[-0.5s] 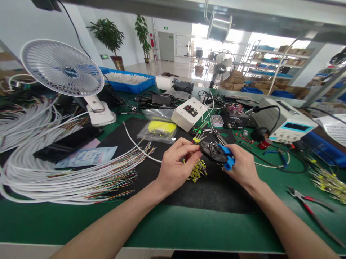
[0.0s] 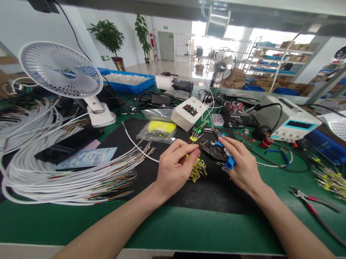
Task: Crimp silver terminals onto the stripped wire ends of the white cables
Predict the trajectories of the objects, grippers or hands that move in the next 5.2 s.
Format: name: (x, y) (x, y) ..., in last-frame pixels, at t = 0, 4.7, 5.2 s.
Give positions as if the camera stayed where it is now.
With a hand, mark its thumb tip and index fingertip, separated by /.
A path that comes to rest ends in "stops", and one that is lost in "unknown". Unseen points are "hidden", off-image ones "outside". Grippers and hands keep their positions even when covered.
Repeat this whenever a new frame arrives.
blue-handled crimping tool: (222, 154) (268, 190) (268, 190)
left hand: (197, 153)/(200, 149) (89, 216)/(99, 206) (79, 223)/(91, 219)

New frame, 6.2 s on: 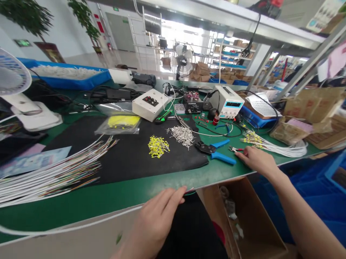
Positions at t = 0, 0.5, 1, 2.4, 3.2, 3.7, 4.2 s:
red-handled wire cutters: (238, 151) (260, 150) (273, 206) (271, 221) (265, 214) (242, 148) (242, 150)
white multi-core cable: (70, 227) (108, 220) (194, 221) (201, 218) (189, 220) (110, 192) outside
left hand: (175, 206)/(185, 192) (224, 190)/(226, 197) (255, 195)/(253, 208) (269, 206)/(268, 217) (249, 196)/(251, 208) unknown
right hand: (236, 153)/(245, 156) (263, 155)/(264, 157) (281, 208)/(275, 214) (275, 222)/(278, 237) (266, 214)/(264, 209) (241, 152)/(243, 145) (219, 163)/(219, 143)

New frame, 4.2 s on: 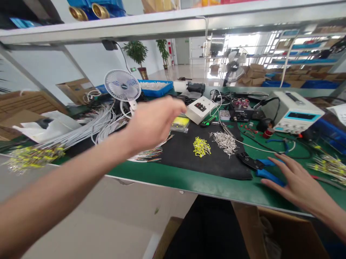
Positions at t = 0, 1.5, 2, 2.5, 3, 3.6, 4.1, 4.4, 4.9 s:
blue-handled crimping tool: (258, 167) (223, 118) (219, 125) (221, 127) (216, 127) (207, 130) (208, 133) stops
white multi-core cable: (123, 112) (164, 143) stops
yellow-sleeved silver terminal: hidden (206, 126) (209, 132) (205, 122) (201, 112) (200, 117) stops
left hand: (178, 127)/(180, 120) (206, 126)/(206, 127) (207, 133)/(208, 132) (205, 137)/(210, 133) (200, 115)/(200, 115) (199, 120)/(200, 119) (201, 122)/(201, 121) stops
right hand: (267, 182)/(271, 159) (223, 121)/(223, 124) (209, 133)/(209, 134) (211, 134)/(210, 137) (220, 128)/(220, 137) (214, 135)/(203, 138) (214, 143)/(197, 137) (214, 144)/(196, 139) (214, 144)/(197, 140)

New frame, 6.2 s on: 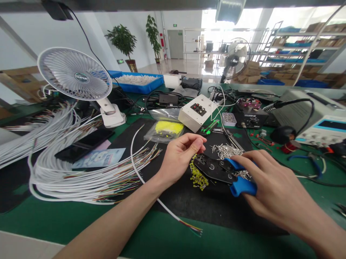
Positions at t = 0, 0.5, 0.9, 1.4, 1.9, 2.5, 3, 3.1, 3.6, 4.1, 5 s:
blue-handled crimping tool: (230, 175) (242, 161) (250, 159) (255, 153) (251, 154) (248, 159) (238, 165) stops
white multi-core cable: (142, 180) (142, 180) (147, 184) (170, 170) (170, 170) (165, 162) (158, 160) (157, 160) (156, 162) (160, 161) (162, 163)
yellow-sleeved silver terminal: hidden hidden hidden hidden (237, 120) (231, 126) (216, 135) (216, 135) (211, 139) hidden hidden
left hand: (204, 141)/(206, 143) (202, 150)/(203, 150) (183, 214)/(184, 225) (227, 174)/(230, 169) (221, 173)/(223, 173) (219, 145)/(217, 143) (210, 145)/(208, 143) (210, 146)/(208, 144) (208, 147)/(207, 145) (215, 150)/(213, 150) (214, 154)/(213, 153)
right hand: (249, 185)/(233, 159) (254, 173)/(247, 150) (243, 172)/(247, 166) (239, 170)/(236, 167) (232, 172)/(232, 167) (240, 169)/(233, 173) (233, 178)/(231, 175) (231, 179)/(231, 174) (228, 182)/(230, 166) (242, 181)/(236, 153) (245, 179)/(237, 156)

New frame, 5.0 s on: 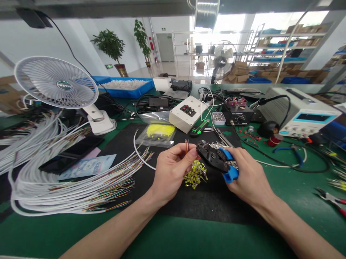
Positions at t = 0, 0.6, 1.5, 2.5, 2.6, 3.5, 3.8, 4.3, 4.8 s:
blue-handled crimping tool: (223, 163) (224, 163) (225, 159) (251, 147) (248, 147) (255, 145) (239, 152) (237, 153) (224, 178)
white multi-core cable: (148, 165) (146, 164) (142, 170) (161, 176) (158, 175) (153, 174) stops
yellow-sleeved silver terminal: hidden hidden hidden (217, 208) (217, 198) stops
yellow-sleeved silver terminal: hidden hidden hidden hidden hidden (214, 155) (220, 165) (206, 151) (193, 137)
left hand: (198, 152)/(199, 151) (199, 153)/(199, 154) (199, 153)/(200, 152) (217, 206)/(218, 200) (213, 191)/(215, 186) (210, 160)/(212, 156) (212, 171)/(219, 167) (206, 172)/(215, 167) (191, 142)/(191, 140)
right hand: (232, 174)/(224, 152) (232, 172)/(224, 152) (227, 167)/(225, 159) (236, 152)/(237, 138) (233, 153)/(235, 138) (243, 147)/(231, 158) (226, 165)/(220, 163) (221, 167)/(220, 166) (228, 197)/(204, 188)

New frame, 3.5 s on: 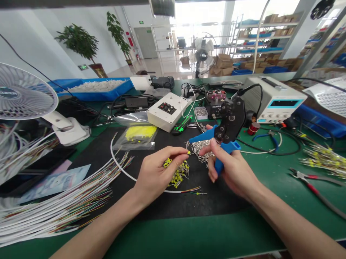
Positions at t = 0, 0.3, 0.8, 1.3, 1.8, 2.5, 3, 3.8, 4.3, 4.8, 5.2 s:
blue-handled crimping tool: (224, 138) (209, 147) (207, 148) (188, 178) (183, 183) (185, 185) (187, 186) (203, 170) (210, 155) (220, 142) (218, 141)
yellow-sleeved silver terminal: (189, 153) (192, 163) (176, 150) (160, 137) (167, 145) (166, 148) (165, 149) hidden hidden (209, 108) (208, 108)
left hand: (184, 159)/(187, 154) (186, 170)/(191, 165) (181, 171)/(188, 166) (157, 143)/(159, 140) (165, 150)/(167, 147) (167, 153)/(166, 149) (166, 154)/(166, 149) (160, 146)/(163, 142) (172, 156)/(176, 155) (188, 190)/(185, 192) (183, 164)/(188, 159)
right hand: (213, 142)/(204, 153) (194, 162)/(193, 160) (192, 165)/(193, 164) (192, 197)/(168, 191) (191, 206)/(161, 200) (190, 205)/(165, 205) (190, 209)/(170, 211) (215, 171)/(202, 152) (210, 164)/(205, 148) (207, 148)/(219, 155) (208, 150)/(213, 157)

